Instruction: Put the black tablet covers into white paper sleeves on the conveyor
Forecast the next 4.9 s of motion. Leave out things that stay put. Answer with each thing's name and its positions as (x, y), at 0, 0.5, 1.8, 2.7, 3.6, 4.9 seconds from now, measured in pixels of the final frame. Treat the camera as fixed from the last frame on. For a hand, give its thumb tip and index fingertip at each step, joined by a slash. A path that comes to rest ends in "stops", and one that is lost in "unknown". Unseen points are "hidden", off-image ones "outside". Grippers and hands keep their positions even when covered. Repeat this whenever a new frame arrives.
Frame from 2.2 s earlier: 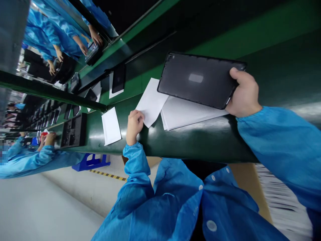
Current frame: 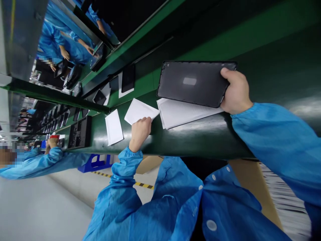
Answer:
black tablet cover: (194, 83) (190, 85) (191, 89) (187, 98) hidden hidden
white paper sleeve: (140, 112) (137, 112) (144, 112) (147, 100) (191, 102) (194, 114)
black tablet cover: (128, 78) (128, 78) (128, 78) (128, 78) (128, 78) (154, 88)
white paper sleeve: (121, 88) (121, 88) (121, 88) (121, 88) (121, 88) (153, 97)
left hand: (150, 121)/(150, 125) (149, 119)/(143, 125) (159, 111)/(154, 109) (164, 100)/(162, 101) (190, 93)/(192, 88) (163, 100)/(166, 99)
right hand: (220, 69)/(223, 77) (218, 69)/(214, 77) (213, 74)/(215, 80) (195, 82)/(196, 87) (205, 83)/(218, 69) (200, 86)/(199, 85)

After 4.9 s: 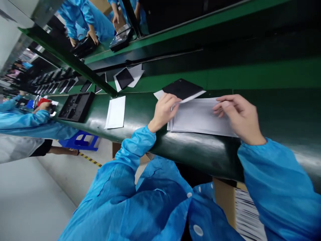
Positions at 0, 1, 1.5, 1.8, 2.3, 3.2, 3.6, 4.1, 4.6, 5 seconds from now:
black tablet cover: (183, 89) (203, 97) (201, 106) (201, 105) (198, 100) (196, 115) (200, 118) (209, 124) hidden hidden
white paper sleeve: (176, 97) (145, 113) (143, 116) (143, 116) (142, 118) (148, 118) (159, 113) (176, 118) (179, 127) (183, 128)
left hand: (177, 103)/(180, 103) (150, 127)/(150, 129) (151, 127)/(148, 130) (152, 126)/(148, 131) (152, 126)/(149, 130) (165, 113)/(159, 121) (184, 116)/(174, 124) (204, 119)/(188, 128) (199, 148)/(199, 139) (168, 144)/(170, 128)
right hand: (220, 103)/(218, 101) (226, 103)/(228, 98) (217, 100)/(225, 98) (209, 109)/(216, 98) (212, 108)/(218, 96) (206, 112)/(212, 104) (200, 118)/(203, 106) (199, 126)/(194, 118) (196, 120)/(207, 115) (201, 112)/(211, 108)

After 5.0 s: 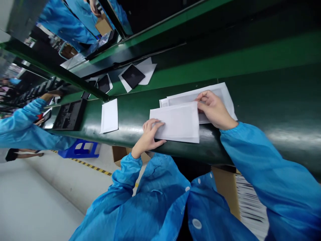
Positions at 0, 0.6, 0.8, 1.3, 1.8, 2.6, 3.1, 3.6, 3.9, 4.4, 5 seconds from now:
white paper sleeve: (176, 123) (183, 111) (195, 104) (203, 109) (208, 107) stops
black tablet cover: (133, 76) (133, 76) (133, 76) (133, 76) (124, 70) (155, 73) (158, 65) (157, 66) (157, 71) (156, 97) (158, 96)
white paper sleeve: (125, 82) (125, 82) (125, 82) (125, 82) (125, 82) (123, 74) (125, 92) (126, 107) (127, 115) (123, 111) (125, 116)
left hand: (164, 140)/(163, 124) (160, 125)/(163, 122) (175, 128)/(177, 126) (140, 92)/(137, 87) (134, 78)/(136, 81) (154, 92)/(150, 90) unknown
right hand: (189, 104)/(199, 100) (200, 102)/(205, 93) (218, 93)/(225, 83) (222, 93)/(228, 86) (237, 76)/(252, 80) (176, 88)/(183, 75) (182, 86)/(186, 75) (181, 87)/(184, 76) (180, 88)/(182, 77) (177, 97)/(182, 93) (177, 98)/(182, 93)

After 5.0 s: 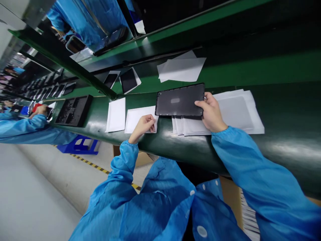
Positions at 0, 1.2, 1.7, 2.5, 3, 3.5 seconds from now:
white paper sleeve: (140, 119) (164, 111) (191, 98) (217, 108) (232, 114) (225, 113)
bunch of empty white sleeves: (182, 69) (182, 69) (182, 69) (203, 61) (152, 98) (117, 112)
left hand: (156, 122)/(153, 124) (178, 109)/(175, 113) (187, 86)/(182, 89) (179, 76)/(185, 75) (129, 108)/(129, 110) (120, 130)/(119, 129)
right hand: (193, 103)/(198, 98) (185, 108)/(183, 110) (196, 102)/(204, 100) unknown

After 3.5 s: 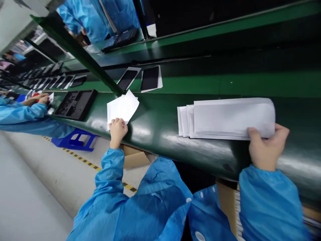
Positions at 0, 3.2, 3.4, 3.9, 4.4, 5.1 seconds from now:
black tablet cover: (149, 78) (167, 75) (181, 79) (228, 80) (216, 80) (212, 85)
white paper sleeve: (160, 80) (160, 80) (160, 80) (174, 76) stops
stack of filled white sleeves: (225, 120) (314, 140) stops
left hand: (123, 127)/(123, 126) (166, 81)/(171, 79) (186, 94)/(190, 96) (174, 91)/(174, 88) (179, 89)/(179, 92) (179, 89)/(182, 89)
right hand: (244, 129)/(267, 129) (221, 121)/(224, 118) (190, 108)/(191, 103) (237, 93)/(232, 92) (227, 92)/(226, 97) (226, 94)/(225, 96)

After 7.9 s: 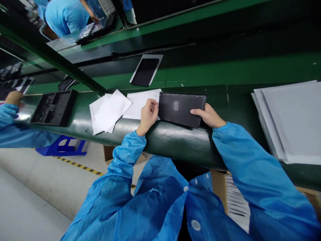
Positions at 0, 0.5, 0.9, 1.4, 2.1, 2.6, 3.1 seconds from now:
white paper sleeve: (141, 105) (159, 106) (164, 104) (177, 105) (183, 104) stops
black tablet cover: (145, 72) (145, 72) (145, 72) (145, 72) (145, 72) (170, 67) (215, 73)
left hand: (156, 105)/(155, 106) (175, 111)/(173, 112) (181, 115)/(180, 114) (162, 98)/(157, 94) (146, 82)/(145, 81) (158, 81)/(159, 81) (171, 96)/(171, 91)
right hand: (187, 112)/(187, 109) (179, 116)/(176, 117) (176, 120)/(176, 116) (192, 109)/(194, 111) (209, 96)/(212, 100) (196, 103)/(194, 103) (203, 95)/(201, 87)

